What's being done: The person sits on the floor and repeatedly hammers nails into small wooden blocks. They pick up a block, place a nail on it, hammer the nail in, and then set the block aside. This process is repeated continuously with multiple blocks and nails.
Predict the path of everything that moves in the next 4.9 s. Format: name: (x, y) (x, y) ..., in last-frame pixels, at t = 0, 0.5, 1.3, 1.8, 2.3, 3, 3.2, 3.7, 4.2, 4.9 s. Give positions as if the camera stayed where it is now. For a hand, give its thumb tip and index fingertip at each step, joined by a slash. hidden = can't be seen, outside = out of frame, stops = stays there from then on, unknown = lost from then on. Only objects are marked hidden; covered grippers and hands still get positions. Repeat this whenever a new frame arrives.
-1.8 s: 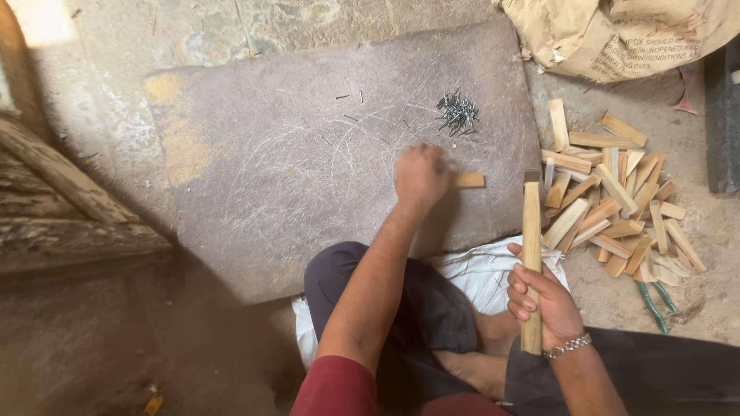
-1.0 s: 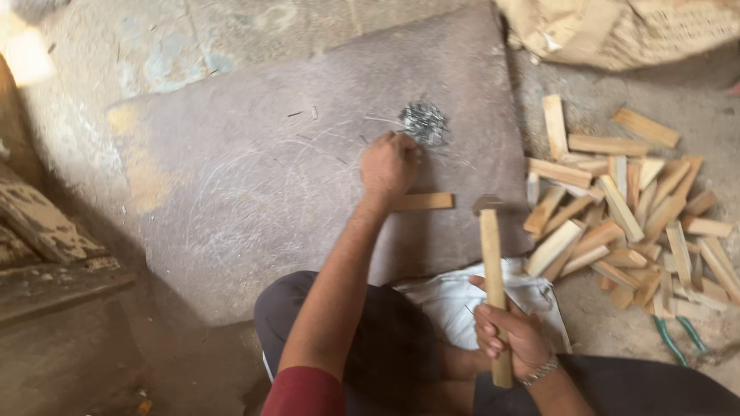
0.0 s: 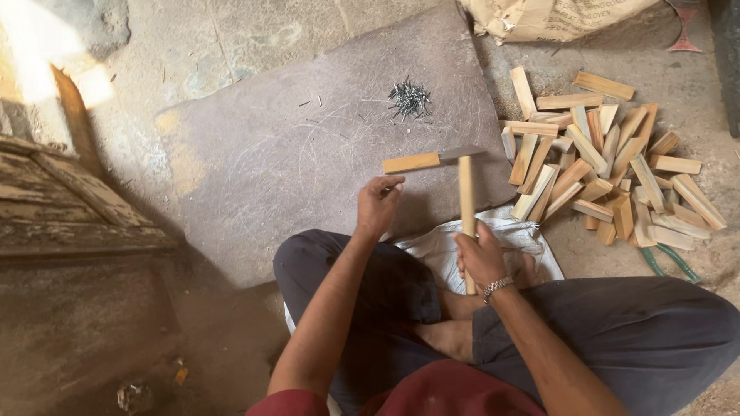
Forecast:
wooden-handled hammer: (467, 210) (484, 218) (479, 201) (463, 168) (469, 186) (482, 204) (486, 200) (483, 198) (478, 201) (465, 195)
orange-brown wooden block: (410, 162) (410, 162) (400, 152) (397, 151) (397, 148) (420, 159) (428, 149) (416, 151) stops
small nail: (393, 188) (414, 159) hidden hidden hidden hidden hidden hidden hidden hidden
small nail: hidden hidden hidden hidden hidden hidden hidden hidden (411, 109) (400, 133)
left hand: (399, 188)/(401, 180) (424, 154)/(426, 146) (426, 154)/(429, 145) (426, 156)/(405, 117) (410, 159)/(406, 125) (416, 181)/(406, 155) (425, 171)/(410, 153) (421, 112)/(415, 108) (415, 112)/(409, 116) (407, 135)/(403, 128)
right hand: (455, 237)/(459, 235) (480, 239)/(473, 228) (473, 234)/(488, 199) (468, 214)/(475, 179) (470, 231)/(479, 198) (473, 237)/(490, 205) (477, 234)/(493, 202) (474, 230)/(491, 200) (469, 235)/(485, 203) (459, 231)/(470, 198)

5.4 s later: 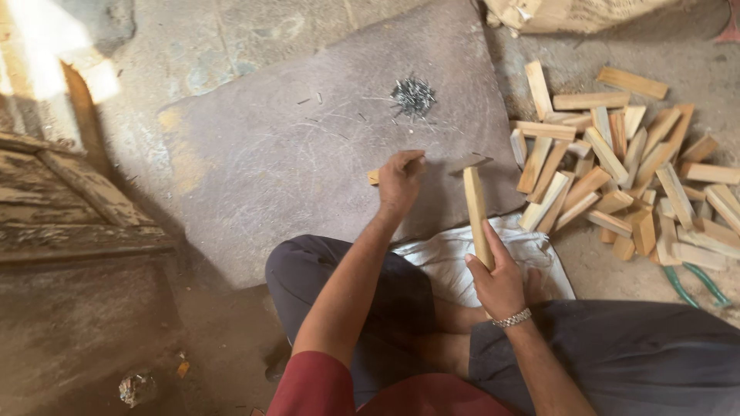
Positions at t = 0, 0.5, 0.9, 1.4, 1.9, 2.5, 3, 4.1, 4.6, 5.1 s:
wooden-handled hammer: (478, 220) (479, 222) (464, 199) (477, 183) (485, 226) (490, 248) (485, 259) (483, 247) (485, 244) (489, 244)
orange-brown wooden block: (395, 173) (398, 170) (392, 169) (394, 168) (394, 170) (641, 27) outside hidden hidden hidden
pale wooden block: (538, 91) (538, 91) (538, 91) (538, 91) (538, 91) (541, 84) (544, 79) (404, 188) stops
left hand: (421, 160)/(420, 153) (419, 159)/(419, 154) (422, 166)/(409, 142) (415, 166)/(395, 136) (419, 166)/(408, 142) (676, 34)/(643, 51) (563, 85)/(550, 64) (398, 187)/(408, 179) (411, 145)/(401, 148) (416, 137)/(413, 142)
right hand: (467, 258)/(485, 222) (467, 257)/(486, 221) (462, 248)/(474, 215) (465, 235)/(479, 206) (475, 267)/(493, 233) (478, 265)/(494, 234) (475, 269)/(485, 235) (470, 268)/(493, 233) (471, 269)/(497, 235) (477, 270)/(498, 235)

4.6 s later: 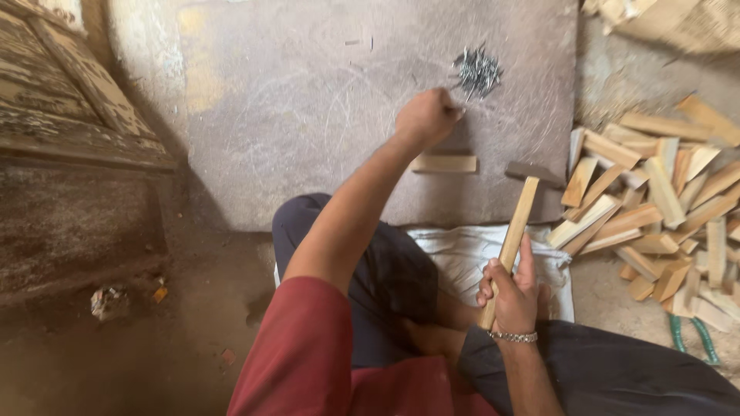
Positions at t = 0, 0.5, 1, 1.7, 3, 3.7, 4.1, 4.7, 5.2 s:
wooden-handled hammer: (512, 240) (518, 242) (514, 243) (510, 239) (501, 230) (512, 244) (512, 241) (490, 216) (488, 213)
small nail: hidden (466, 96) (358, 89) (357, 86) (438, 166) (451, 159) (452, 158) hidden hidden
left hand: (459, 115)/(446, 115) (466, 108)/(461, 111) (376, 88)/(369, 83) (373, 79)/(367, 84) (436, 167)/(443, 159) (456, 155)/(466, 149) (458, 154)/(468, 149) (461, 163)/(453, 112) (440, 158)/(445, 110)
right hand: (493, 263)/(525, 234) (501, 266)/(528, 234) (497, 265)/(524, 233) (496, 263)/(522, 232) (477, 262)/(505, 228) (489, 272)/(519, 237) (489, 272)/(519, 237) (478, 257)/(498, 221) (473, 252)/(493, 219)

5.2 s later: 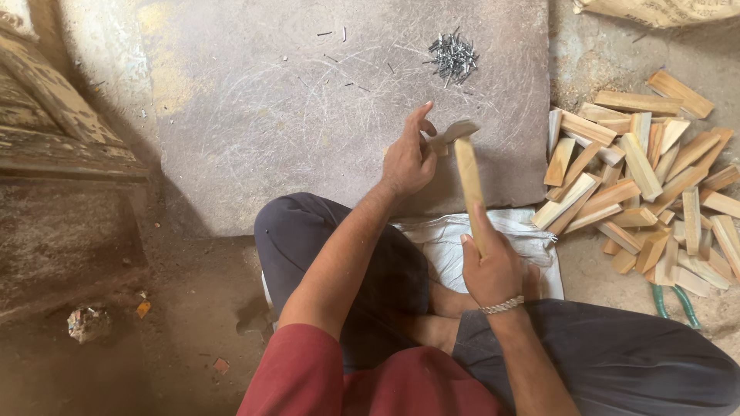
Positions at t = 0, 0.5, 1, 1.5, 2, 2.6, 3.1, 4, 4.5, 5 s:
wooden-handled hammer: (474, 200) (508, 234) (513, 228) (505, 233) (489, 218) (503, 230) (498, 225) (486, 196) (495, 240) (486, 264)
pale wooden block: (417, 150) (429, 154) (444, 147) (433, 140) (433, 140) (433, 140) (428, 138) (431, 139) (431, 139) outside
small nail: hidden hidden hidden hidden (423, 108) (447, 137) (445, 140) hidden hidden hidden
left hand: (425, 151)/(426, 104) (422, 137)/(408, 127) (439, 150)/(431, 132) (440, 87)/(435, 89) (433, 107)/(427, 102) (456, 132)/(457, 126) (458, 136)/(460, 129) (445, 141)/(439, 100) (421, 146)/(424, 130) outside
right hand: (463, 239)/(480, 205) (486, 262)/(515, 228) (489, 255)/(517, 222) (485, 265)/(514, 228) (472, 249)/(497, 214) (481, 259)/(507, 224) (478, 255)/(503, 220) (481, 231)/(492, 203) (480, 263)/(501, 231) (485, 252)/(496, 220)

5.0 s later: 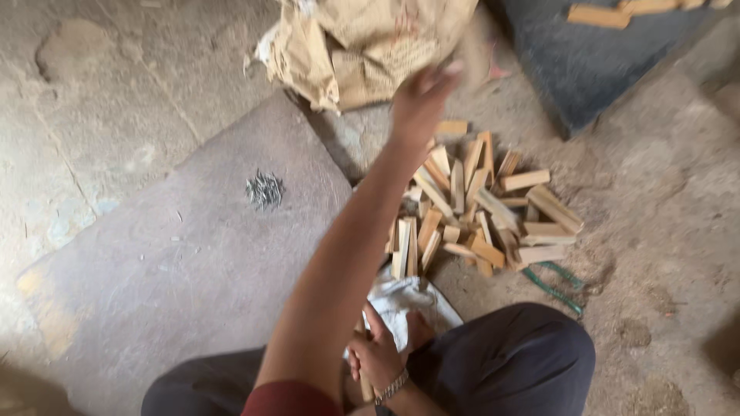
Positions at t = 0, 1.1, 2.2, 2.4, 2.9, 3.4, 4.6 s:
wooden-handled hammer: (362, 341) (352, 312) (350, 302) stops
cream wooden block: hidden (279, 252) (300, 262) (300, 256) stops
left hand: (447, 95)/(436, 81) (270, 265)/(271, 248) (283, 281)/(272, 275) (286, 270)/(278, 263) (280, 208)/(281, 213) (286, 207)/(282, 206) (287, 207)/(286, 206)

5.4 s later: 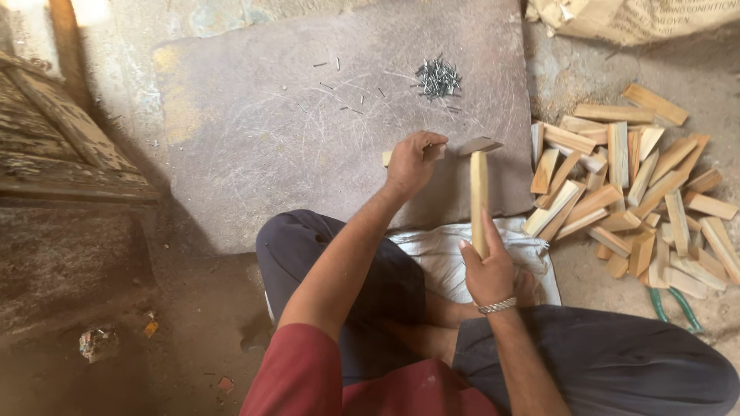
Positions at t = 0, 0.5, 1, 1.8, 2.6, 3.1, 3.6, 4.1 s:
wooden-handled hammer: (480, 211) (489, 220) (480, 199) (462, 192) (495, 226) (502, 220) (500, 218) (477, 208)
small nail: (430, 149) (430, 149) hidden hidden hidden hidden (401, 156) hidden
left hand: (436, 148)/(441, 140) (434, 143)/(440, 139) (438, 148)/(439, 129) (426, 154)/(423, 108) (410, 168)/(412, 143) (448, 105)/(442, 107) (452, 102)/(444, 100) (436, 153)/(440, 144)
right hand: (461, 243)/(486, 208) (468, 248)/(496, 213) (468, 238)/(488, 205) (459, 231)/(472, 199) (476, 256)/(498, 222) (483, 247)/(507, 215) (478, 244)/(505, 215) (464, 247)/(482, 213)

